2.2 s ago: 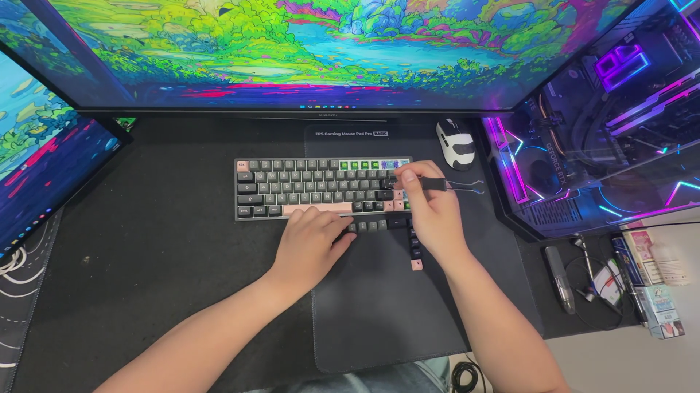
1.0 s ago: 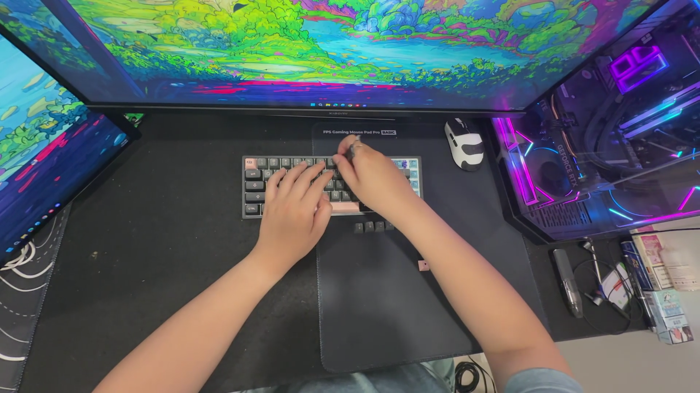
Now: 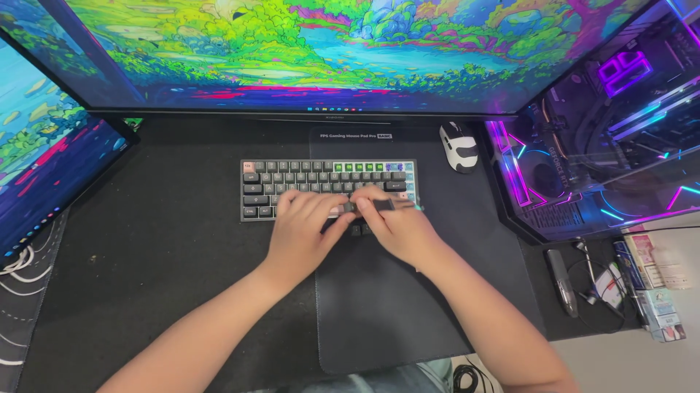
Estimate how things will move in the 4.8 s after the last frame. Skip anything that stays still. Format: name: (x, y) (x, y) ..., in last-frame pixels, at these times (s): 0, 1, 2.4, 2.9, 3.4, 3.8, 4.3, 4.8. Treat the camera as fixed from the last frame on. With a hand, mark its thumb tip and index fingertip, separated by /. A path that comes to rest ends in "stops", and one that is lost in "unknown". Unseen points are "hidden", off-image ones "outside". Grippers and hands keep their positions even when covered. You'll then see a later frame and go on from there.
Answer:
keycap puller with black handle: (382, 205) (432, 193) (379, 155) (340, 148) (350, 151) (395, 214) (398, 218) (404, 208)
dark gray keycap: (349, 206) (350, 228) stops
dark gray keycap: (328, 166) (328, 166) (328, 166) (329, 168) (330, 171) (357, 216) stops
left hand: (351, 216)/(348, 200) (349, 233)/(348, 221) (311, 184)/(309, 169) (314, 187)/(313, 169) (322, 191)/(322, 168) (354, 225)/(353, 211) (355, 228)/(356, 215) (359, 229)/(357, 213)
right hand: (358, 205)/(354, 202) (401, 185)/(391, 178) (360, 153)/(355, 165) (326, 155)/(330, 157) (332, 153)/(336, 169) (370, 208)/(360, 206) (374, 213)/(361, 216) (382, 206)/(367, 208)

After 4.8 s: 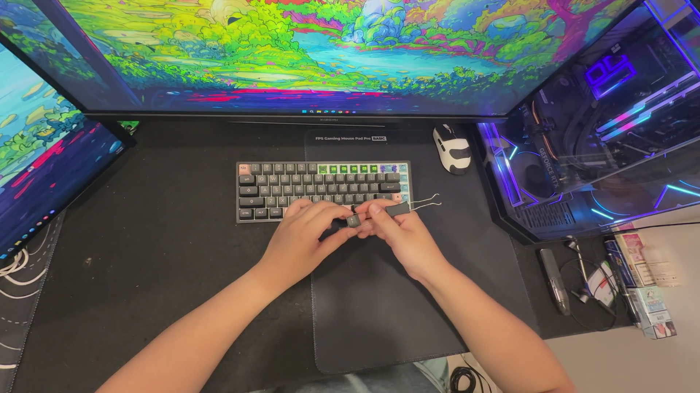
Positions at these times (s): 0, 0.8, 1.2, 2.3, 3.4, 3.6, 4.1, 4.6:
keycap puller with black handle: (396, 209) (406, 206) (407, 208) (415, 210) (399, 199) (371, 175) (320, 152) (326, 133)
dark gray keycap: (353, 221) (333, 229) (322, 234) (332, 231) stops
left hand: (352, 230)/(350, 214) (326, 241)/(318, 231) (314, 246)/(320, 229) (326, 242)/(330, 228) (304, 187)/(300, 171) (304, 187)/(301, 170) (300, 184)/(297, 169) (305, 185)/(308, 165)
right hand: (375, 207)/(360, 210) (381, 200)/(366, 203) (383, 203)/(369, 205) (405, 196)/(376, 193) (381, 192)/(374, 200) (355, 168)/(352, 181) (305, 159)/(311, 162) (311, 143)/(316, 149)

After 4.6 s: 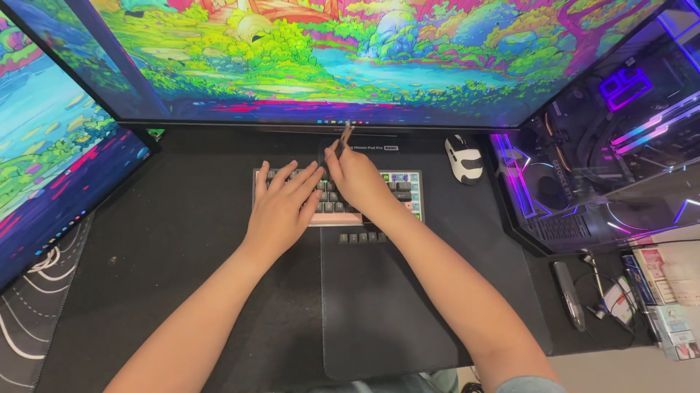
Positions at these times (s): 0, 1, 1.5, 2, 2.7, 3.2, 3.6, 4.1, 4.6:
keycap puller with black handle: (341, 143) (403, 216) (435, 203) (430, 209) (408, 201) (336, 159) (315, 157) (325, 155) (344, 160)
dark gray keycap: (326, 172) (365, 223) (336, 229) (334, 238) stops
left hand: (320, 192)/(323, 173) (358, 233)/(365, 220) (334, 236)/(334, 231) (326, 246)/(327, 243) (321, 247)/(324, 239) (295, 184)/(298, 169) (302, 192)/(311, 179) (308, 189)/(313, 178) (317, 193)/(318, 184)
right hand: (327, 152)/(331, 158) (382, 214)/(371, 216) (409, 194)/(398, 196) (402, 201)/(393, 203) (393, 194)/(385, 202) (320, 158)/(323, 173) (310, 166)/(315, 166) (310, 159)/(318, 172) (321, 165)/(322, 178)

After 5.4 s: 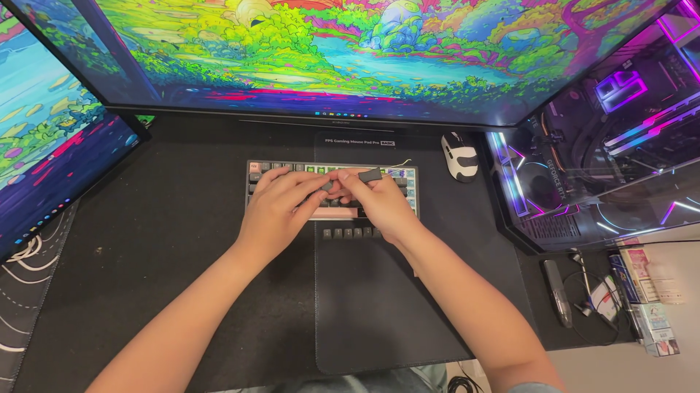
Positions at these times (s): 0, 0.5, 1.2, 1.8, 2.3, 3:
keycap puller with black handle: (367, 176) (367, 175) (378, 164) (480, 201) (395, 178) (312, 224)
dark gray keycap: (327, 187) (325, 192) (320, 215) (317, 232) (315, 233) hidden
left hand: (323, 194)/(327, 179) (326, 202)/(328, 187) (324, 214)/(328, 194) (310, 241)/(313, 233) (313, 242)/(310, 230) (300, 194)/(322, 203)
right hand: (342, 174)/(332, 179) (341, 173)/(331, 181) (355, 160)/(343, 170) (449, 180)/(423, 180) (402, 191)/(398, 175) (344, 238)/(338, 224)

